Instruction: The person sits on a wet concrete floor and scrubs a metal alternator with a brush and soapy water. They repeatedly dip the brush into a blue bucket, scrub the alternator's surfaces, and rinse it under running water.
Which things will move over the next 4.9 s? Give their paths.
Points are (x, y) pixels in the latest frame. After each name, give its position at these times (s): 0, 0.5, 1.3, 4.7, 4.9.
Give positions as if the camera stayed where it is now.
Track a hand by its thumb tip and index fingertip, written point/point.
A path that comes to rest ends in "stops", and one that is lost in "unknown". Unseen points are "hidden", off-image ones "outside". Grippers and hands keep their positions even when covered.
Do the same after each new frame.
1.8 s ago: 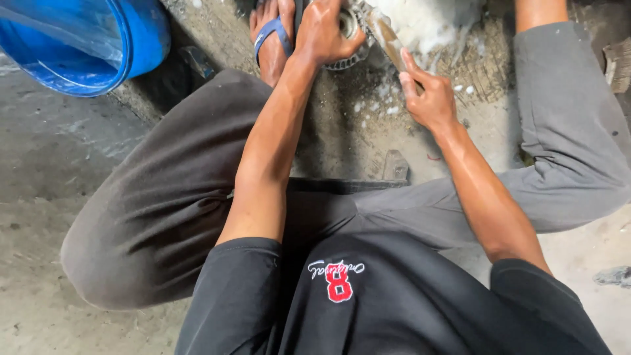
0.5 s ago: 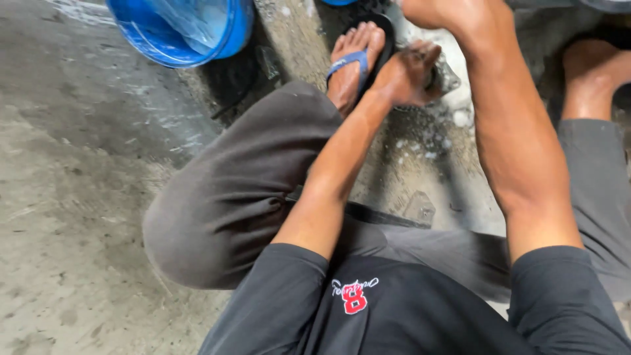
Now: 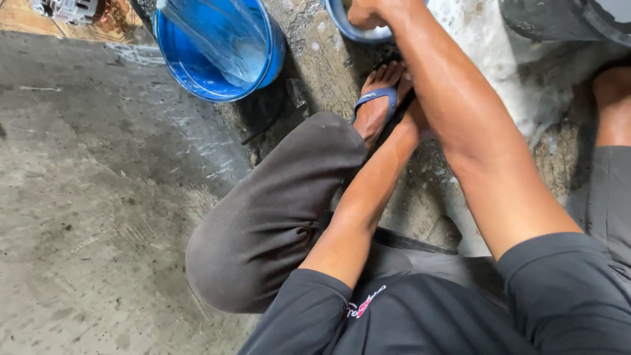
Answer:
metal alternator: (461, 105) (462, 107) (449, 115) hidden (446, 109)
wooden-handled scrub brush: hidden (487, 69) (477, 102) (476, 147) (470, 133)
left hand: (407, 79)/(405, 67) (462, 118)/(457, 86) (459, 118)/(459, 90) unknown

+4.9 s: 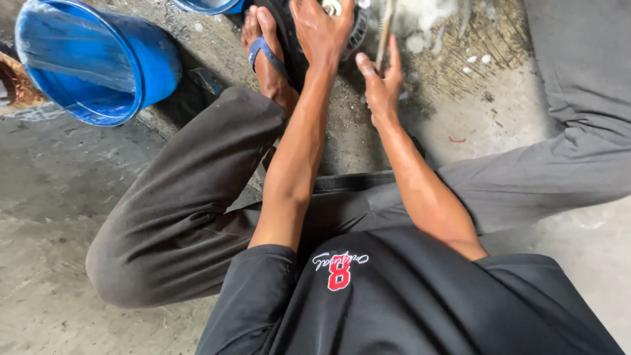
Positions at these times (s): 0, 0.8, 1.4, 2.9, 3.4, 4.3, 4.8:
metal alternator: (341, 20) (350, 27) (343, 25) hidden (369, 31) stops
wooden-handled scrub brush: (385, 35) (390, 25) (414, 30) (384, 23) (389, 20) (398, 12) (412, 50)
left hand: outside/(323, 3) (367, 36)/(333, 2) (354, 29)/(328, 3) unknown
right hand: (362, 57)/(394, 35) (367, 63)/(397, 38) (395, 60)/(400, 46) (389, 36)/(395, 22) unknown

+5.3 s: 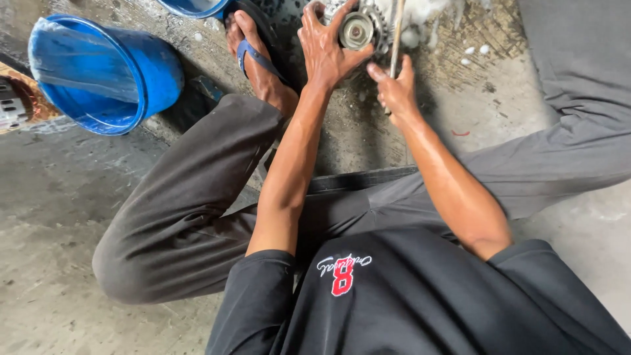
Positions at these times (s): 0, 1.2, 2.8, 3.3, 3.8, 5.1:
metal alternator: (357, 30) (351, 31) (340, 28) (349, 29) (359, 29) (352, 30)
wooden-handled scrub brush: (397, 35) (384, 24) outside hidden hidden (389, 52)
left hand: (371, 44)/(354, 2) (364, 40)/(345, 4) (360, 42)/(339, 9) (361, 51)/(344, 37) (373, 48)/(328, 1) (366, 64)/(326, 2)
right hand: (371, 68)/(401, 55) (396, 47)/(402, 29) outside unknown

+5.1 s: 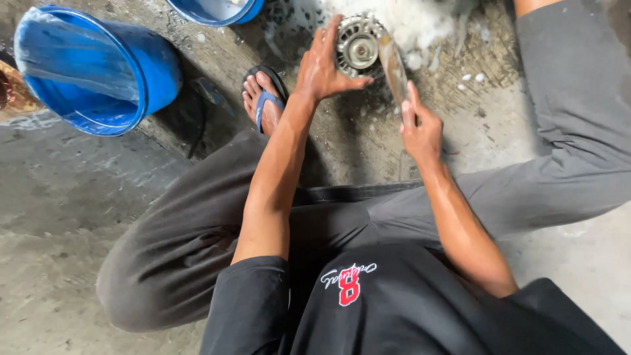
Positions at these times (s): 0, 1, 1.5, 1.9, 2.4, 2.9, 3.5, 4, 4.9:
wooden-handled scrub brush: (395, 75) (380, 45) (394, 98) (401, 49) (389, 77) (387, 43) (393, 84) (394, 60) (383, 40)
left hand: (371, 82)/(337, 18) (366, 81)/(341, 15) (362, 81)/(338, 17) (356, 83)/(355, 11) (367, 70)/(340, 12) (372, 66)/(348, 10) (366, 66)/(347, 7) (369, 73)/(349, 10) (363, 74)/(349, 16)
right hand: (403, 100)/(406, 81) (391, 74)/(394, 53) (410, 123)/(413, 104) (387, 80)/(401, 71) (399, 108)/(406, 87) (397, 79)/(404, 60) (399, 101)/(405, 82) (400, 88)/(404, 72) (394, 74)/(399, 56)

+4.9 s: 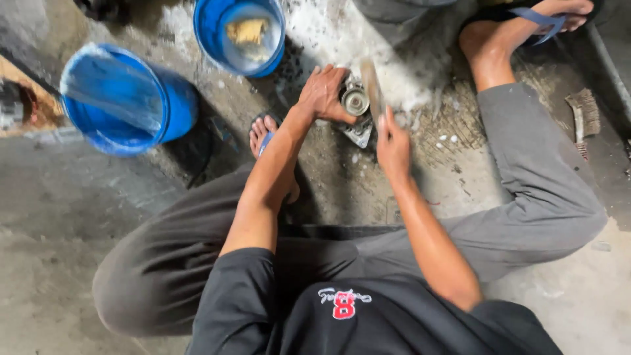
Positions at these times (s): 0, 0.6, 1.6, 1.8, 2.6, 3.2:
metal alternator: (356, 106) (355, 104) hidden hidden (356, 98) (354, 93)
wooden-handled scrub brush: (374, 94) (401, 125) (233, 46) (261, 62) (379, 129) (368, 74)
left hand: (356, 120)/(346, 74) (356, 121)/(348, 73) (368, 122)/(358, 82) (371, 126)/(360, 85) (365, 113)/(354, 87) (364, 116)/(356, 80)
right hand: (383, 121)/(387, 108) (404, 148)/(404, 142) (246, 51)/(254, 48) (260, 57)/(262, 53) (384, 149)/(392, 131) (374, 107)/(381, 90)

